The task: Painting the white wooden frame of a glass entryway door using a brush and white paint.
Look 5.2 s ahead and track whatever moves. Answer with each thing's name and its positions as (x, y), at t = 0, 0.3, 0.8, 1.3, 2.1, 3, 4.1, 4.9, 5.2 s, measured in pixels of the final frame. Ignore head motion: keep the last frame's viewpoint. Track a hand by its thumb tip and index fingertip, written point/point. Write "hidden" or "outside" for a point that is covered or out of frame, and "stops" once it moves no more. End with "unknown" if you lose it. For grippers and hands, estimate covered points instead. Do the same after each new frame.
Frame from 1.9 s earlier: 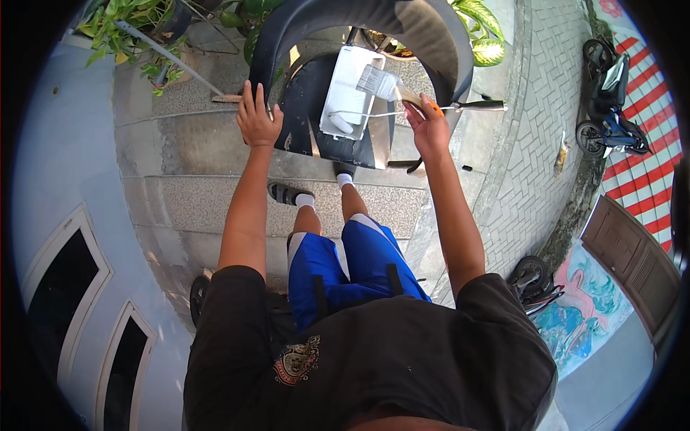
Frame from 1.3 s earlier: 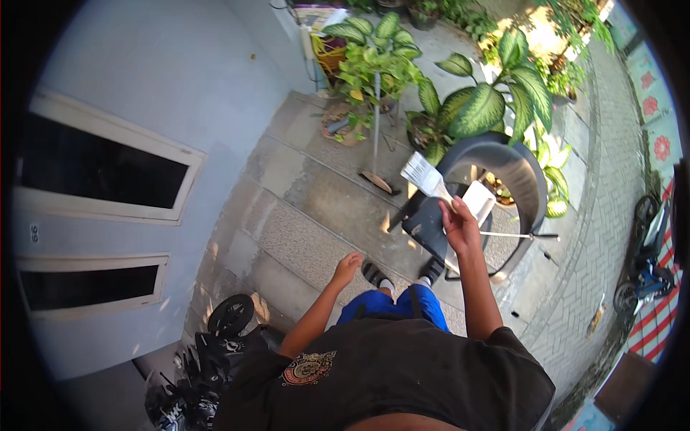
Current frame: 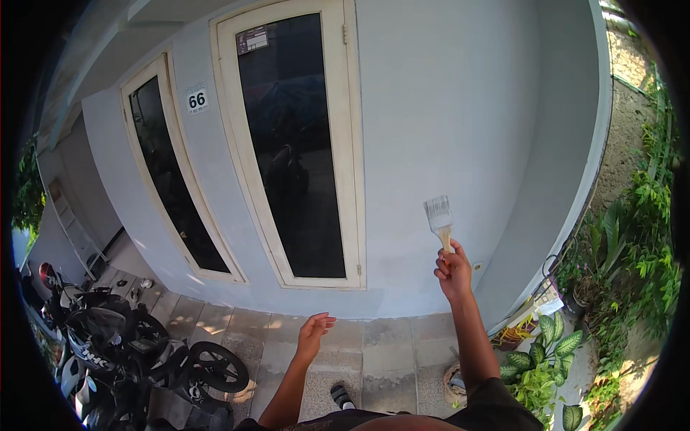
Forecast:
wooden-handled paintbrush: (442, 227) (407, 110) outside outside outside outside outside outside outside
left hand: (324, 323)/(328, 316) (297, 273)/(300, 267) (299, 225)/(300, 219) (312, 198)/(315, 192) (305, 194)/(309, 190) (314, 188)/(318, 185) stops
right hand: (446, 255)/(449, 239) (412, 123)/(410, 117) (366, 2)/outside outside outside outside outside outside outside

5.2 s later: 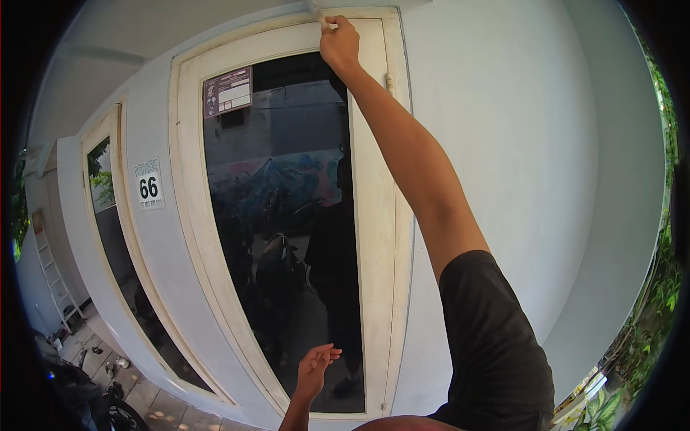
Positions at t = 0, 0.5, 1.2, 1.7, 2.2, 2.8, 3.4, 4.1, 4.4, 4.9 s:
wooden-handled paintbrush: (321, 16) (451, 12) (444, 9) (292, 18) (453, 12) outside (336, 16) (433, 15) (426, 14) (411, 13)
right hand: (330, 24)/(334, 19) (441, 20)/(443, 18) (436, 20)/(436, 18) (310, 27)/(311, 21) (440, 20)/(440, 18) (392, 1)/outside (345, 20)/(347, 16) (427, 22)/(430, 20) (343, 15)/(348, 8) (384, 10)/(383, 2)

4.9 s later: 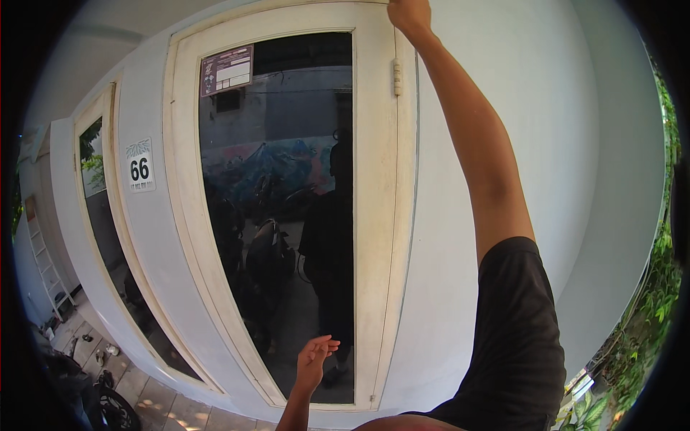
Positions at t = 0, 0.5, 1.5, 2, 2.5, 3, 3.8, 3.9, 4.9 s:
wooden-handled paintbrush: (423, 2) (409, 1) (442, 8) (420, 1) (455, 7) (402, 6) outside outside outside
left hand: (325, 344)/(331, 338) (325, 345)/(331, 339) (333, 350)/(339, 344) (326, 348)/(332, 343) (321, 347)/(328, 342) (327, 349)/(333, 344) (310, 351)/(316, 345) (305, 352)/(311, 346) (311, 354)/(317, 348)
right hand: outside outside (429, 20)/(434, 14) (421, 6)/outside (456, 21)/(459, 18) (387, 5)/outside (433, 9)/(437, 7) outside outside

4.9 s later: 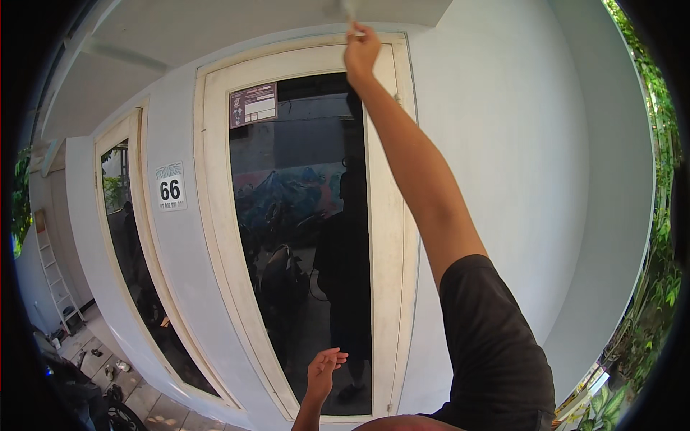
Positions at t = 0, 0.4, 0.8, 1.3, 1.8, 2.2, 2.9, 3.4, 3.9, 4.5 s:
wooden-handled paintbrush: (351, 15) (404, 14) (403, 3) (332, 154) (466, 357) outside hidden hidden hidden hidden
left hand: (333, 356)/(339, 351) (319, 363)/(326, 358) (318, 371)/(324, 365) (347, 398)/(353, 390) outside outside unknown
right hand: (349, 33)/(352, 28) (414, 29)/(414, 22) (398, 22)/(401, 19) (349, 185)/(346, 171) (475, 372)/(475, 361) outside unknown

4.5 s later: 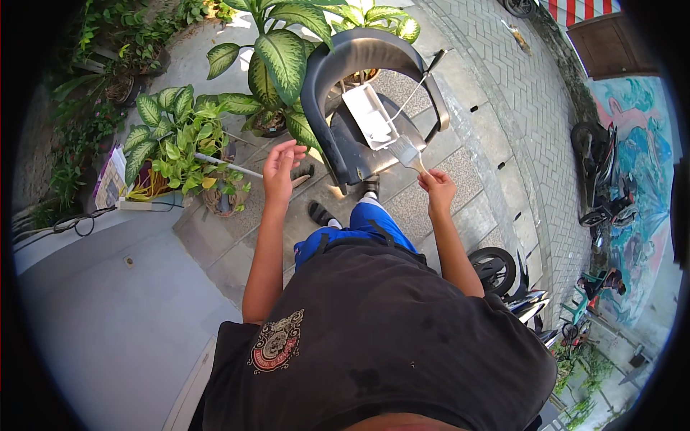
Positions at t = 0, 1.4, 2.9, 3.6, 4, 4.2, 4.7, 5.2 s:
wooden-handled paintbrush: (414, 161) (363, 96) (368, 98) (369, 111) (371, 114) (380, 106) (374, 120) (373, 115)
left hand: (289, 150)/(295, 142) (331, 140)/(308, 137) stops
right hand: (424, 172)/(426, 170) (363, 94)/(365, 94) (369, 96)/(372, 95) (373, 114)/(371, 113) (377, 116)/(375, 114) (383, 105)/(382, 104) (379, 122)/(377, 120) (380, 117)/(377, 115)

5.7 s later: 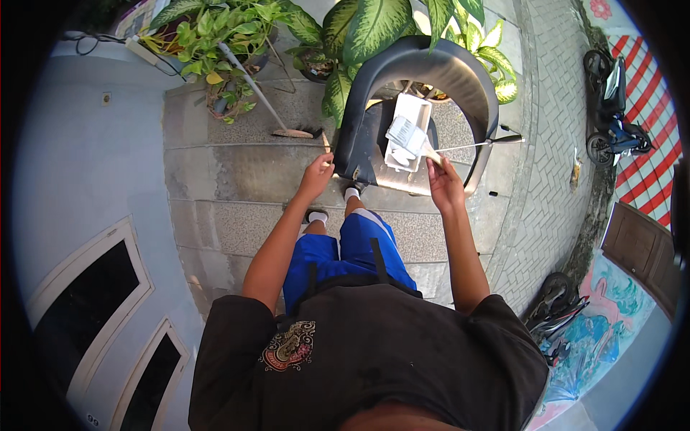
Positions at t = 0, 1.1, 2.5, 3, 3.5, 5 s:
wooden-handled paintbrush: (419, 144) (102, 204) hidden hidden hidden hidden
left hand: (332, 166)/(330, 153) (118, 317)/(114, 313) (83, 355)/(80, 352) (85, 361)/(83, 358) (73, 348)/(70, 346) (82, 370)/(79, 368)
right hand: (445, 159)/(438, 154) (106, 189)/(106, 191) unknown

